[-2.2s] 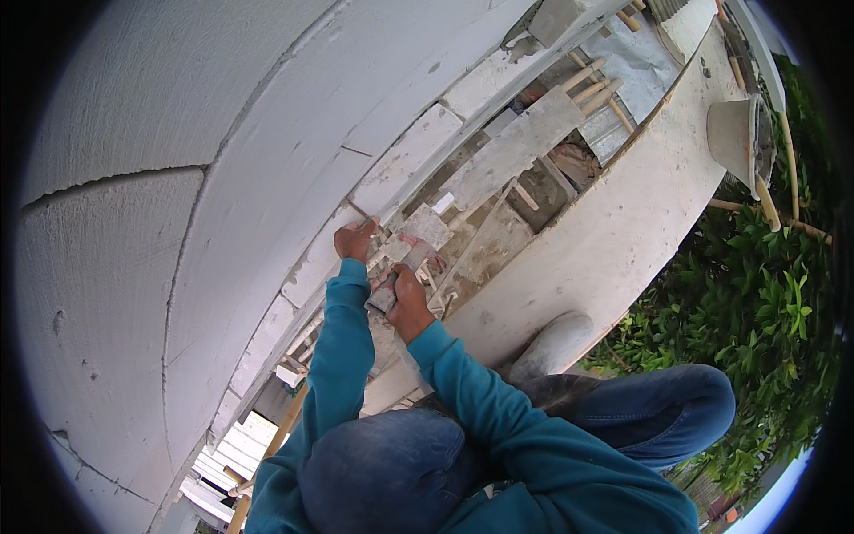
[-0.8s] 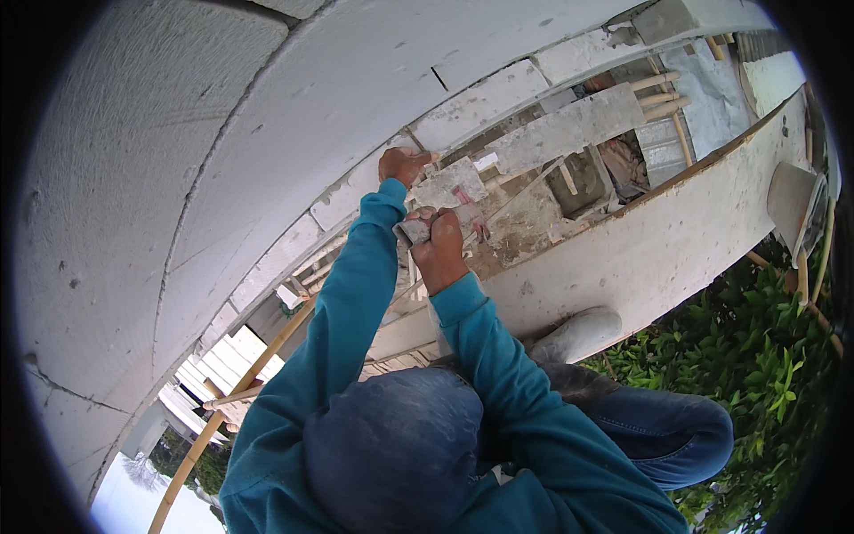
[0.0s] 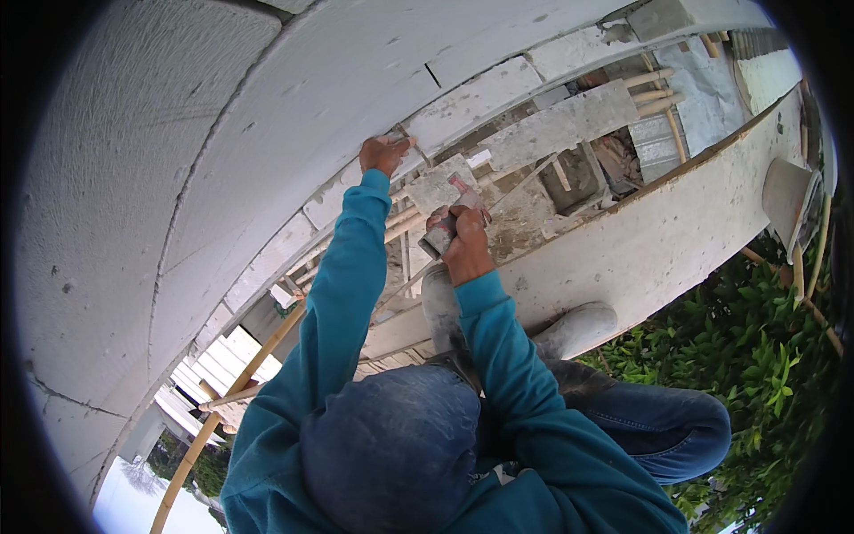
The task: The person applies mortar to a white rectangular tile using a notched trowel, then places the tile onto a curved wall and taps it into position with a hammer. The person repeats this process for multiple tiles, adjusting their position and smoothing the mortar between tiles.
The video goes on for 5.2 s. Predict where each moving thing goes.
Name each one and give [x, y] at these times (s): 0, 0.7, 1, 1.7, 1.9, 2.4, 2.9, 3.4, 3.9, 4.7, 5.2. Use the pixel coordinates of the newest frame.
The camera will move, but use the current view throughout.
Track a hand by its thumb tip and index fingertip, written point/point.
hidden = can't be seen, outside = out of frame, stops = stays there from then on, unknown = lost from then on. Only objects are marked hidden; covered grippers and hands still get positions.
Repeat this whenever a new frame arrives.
red claw hammer with metal tube handle: [454, 223] [453, 228] [432, 220] [436, 221] [445, 220] [446, 230] [445, 227] [426, 210] [401, 178] [443, 222] [443, 224]
right hand: [454, 208]/[453, 208] [450, 213]/[448, 214] [429, 205]/[428, 206] [437, 205]/[433, 206] [438, 208]/[437, 210] [443, 211]/[442, 213] [444, 208]/[437, 208] [430, 198]/[427, 202] [405, 165]/[403, 170] [438, 208]/[432, 210] [441, 208]/[435, 206]

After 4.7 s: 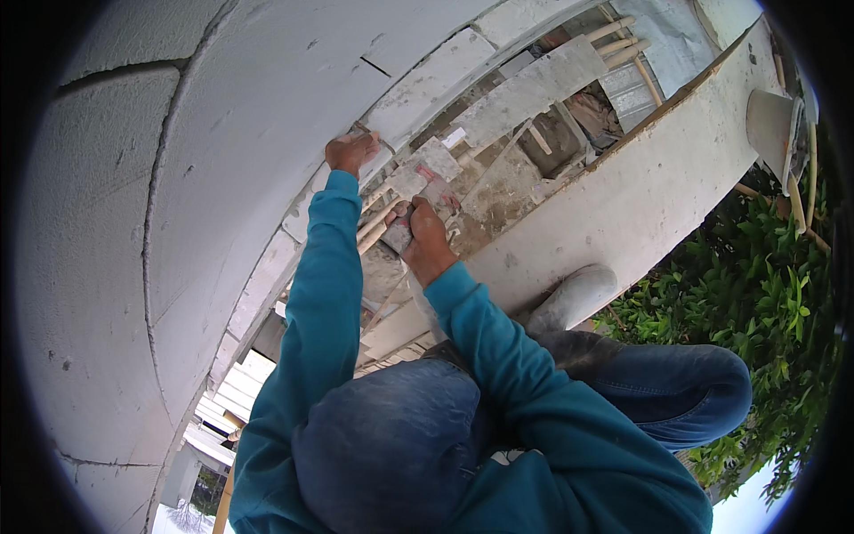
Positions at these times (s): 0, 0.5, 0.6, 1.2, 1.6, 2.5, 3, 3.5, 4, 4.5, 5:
red claw hammer with metal tube handle: [418, 212] [419, 215] [388, 203] [414, 211] [415, 210] [420, 212] [384, 200] [393, 205] [413, 207] [413, 213] [381, 199]
right hand: [410, 199]/[404, 203] [414, 198]/[407, 198] [392, 189]/[389, 191] [408, 194]/[406, 195] [414, 193]/[408, 197] [413, 190]/[407, 194] [391, 183]/[385, 189] [390, 189]/[387, 194] [409, 191]/[405, 195] [410, 195]/[405, 196] [394, 187]/[387, 191]

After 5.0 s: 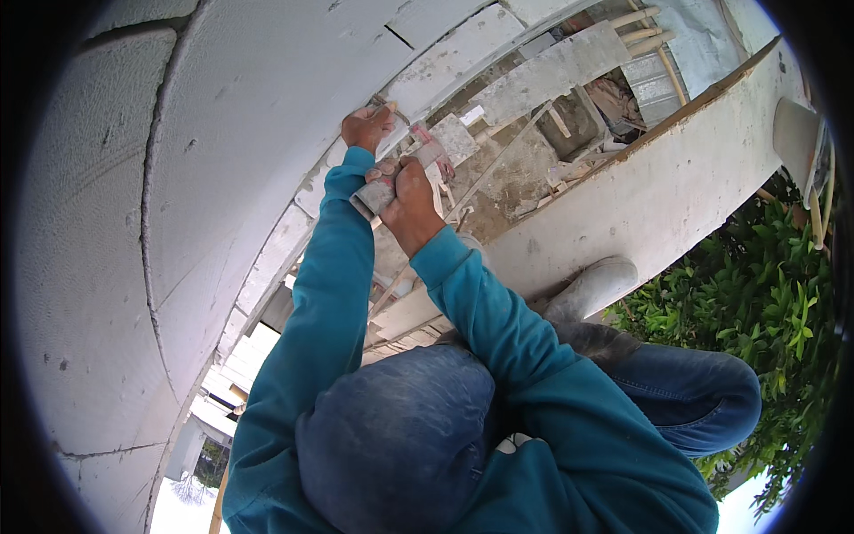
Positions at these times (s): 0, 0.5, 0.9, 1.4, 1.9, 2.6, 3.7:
red claw hammer with metal tube handle: [400, 175] [398, 177] [408, 183] [416, 182] [407, 177] [692, 134] [698, 167]
left hand: [394, 103]/[387, 111] [393, 103]/[387, 113] [395, 104]/[388, 112] [393, 103]/[387, 112] [391, 103]/[386, 111] [390, 101]/[382, 112] [413, 120]/[383, 114]
right hand: [415, 162]/[407, 167] [405, 161]/[401, 165] [408, 166]/[402, 171] [414, 163]/[408, 166] [402, 162]/[398, 166] [692, 112]/[685, 120] [737, 142]/[732, 163]

